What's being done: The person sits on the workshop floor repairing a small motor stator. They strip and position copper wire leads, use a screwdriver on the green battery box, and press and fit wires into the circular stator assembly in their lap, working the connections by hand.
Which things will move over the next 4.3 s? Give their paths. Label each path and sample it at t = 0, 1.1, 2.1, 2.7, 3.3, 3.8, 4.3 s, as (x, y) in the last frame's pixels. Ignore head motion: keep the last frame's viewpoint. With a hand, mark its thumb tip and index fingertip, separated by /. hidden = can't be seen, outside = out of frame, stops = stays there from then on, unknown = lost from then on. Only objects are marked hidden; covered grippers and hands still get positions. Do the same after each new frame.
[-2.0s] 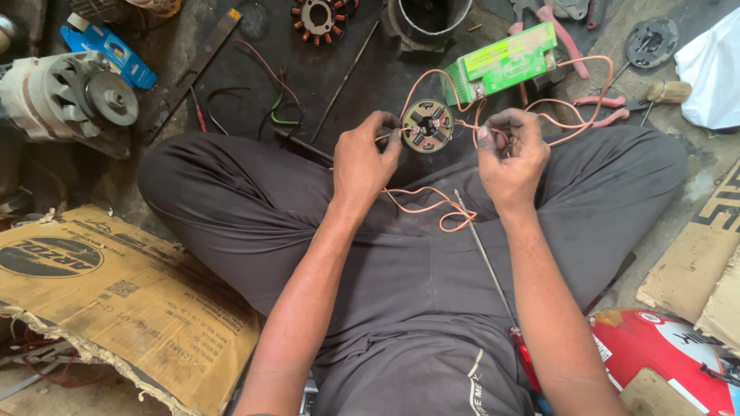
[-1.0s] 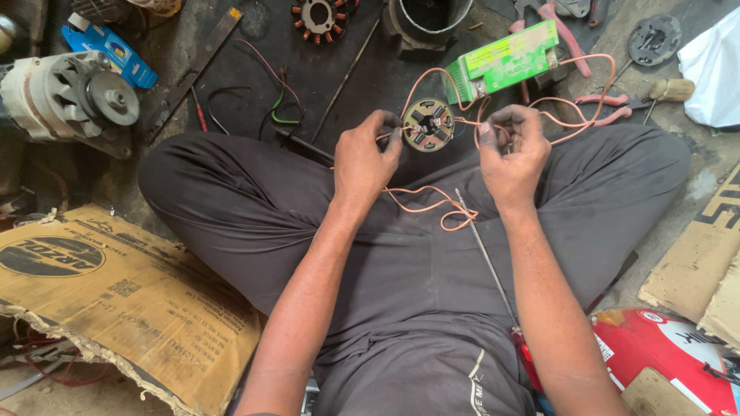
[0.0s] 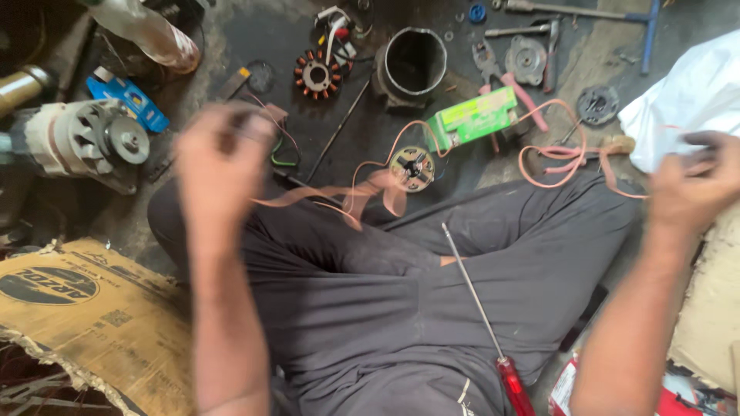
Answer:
green battery box: (475, 118) (463, 119) hidden outside outside outside hidden
copper-colored wire lead: (356, 194) (311, 137) outside outside stops
copper-colored wire lead: (549, 168) outside stops
left hand: (265, 124)/(262, 114) (134, 46)/(127, 27) outside (421, 192)/(404, 140) (429, 186)/(428, 147) (423, 183)/(428, 155) (431, 192)/(426, 173)
right hand: (680, 173)/(685, 153) (494, 133)/(473, 87) unknown

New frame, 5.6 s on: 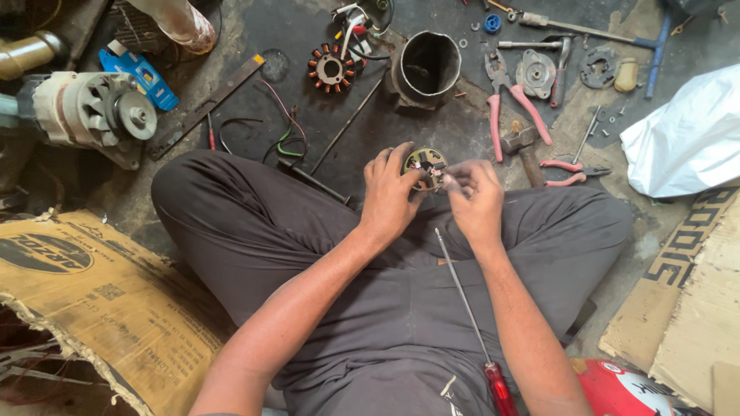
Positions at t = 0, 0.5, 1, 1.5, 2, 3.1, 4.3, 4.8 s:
left hand: (422, 197)/(422, 178) (424, 196)/(426, 180) (405, 171)/(404, 151) (420, 164)/(414, 150) (424, 163)/(410, 154) (405, 195)/(404, 157) (406, 186)/(416, 167) (405, 185)/(415, 168)
right hand: (444, 179)/(448, 169) (440, 180)/(441, 167) (435, 182)/(437, 166) (436, 180)/(436, 165) (436, 168)/(433, 145) (440, 203)/(453, 164) (420, 197)/(418, 180) (424, 186)/(426, 171)

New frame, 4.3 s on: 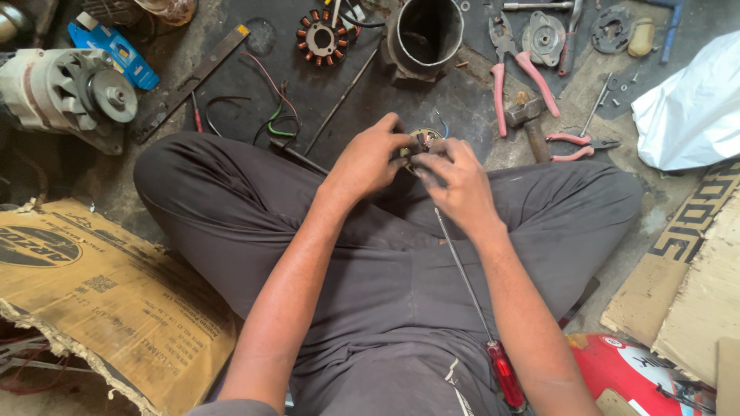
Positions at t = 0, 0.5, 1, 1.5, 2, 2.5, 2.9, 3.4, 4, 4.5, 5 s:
left hand: (405, 164)/(416, 144) (404, 162)/(414, 144) (411, 164)/(414, 147) (409, 165)/(412, 149) (405, 167)/(413, 146) (404, 171)/(410, 150) (412, 174)/(418, 145) (422, 165)/(425, 150) (419, 160)/(422, 150) stops
right hand: (421, 175)/(419, 157) (425, 163)/(427, 147) (423, 158)/(427, 150) (422, 158)/(428, 151) (422, 170)/(428, 151) (422, 174)/(429, 152) (426, 174)/(433, 162) stops

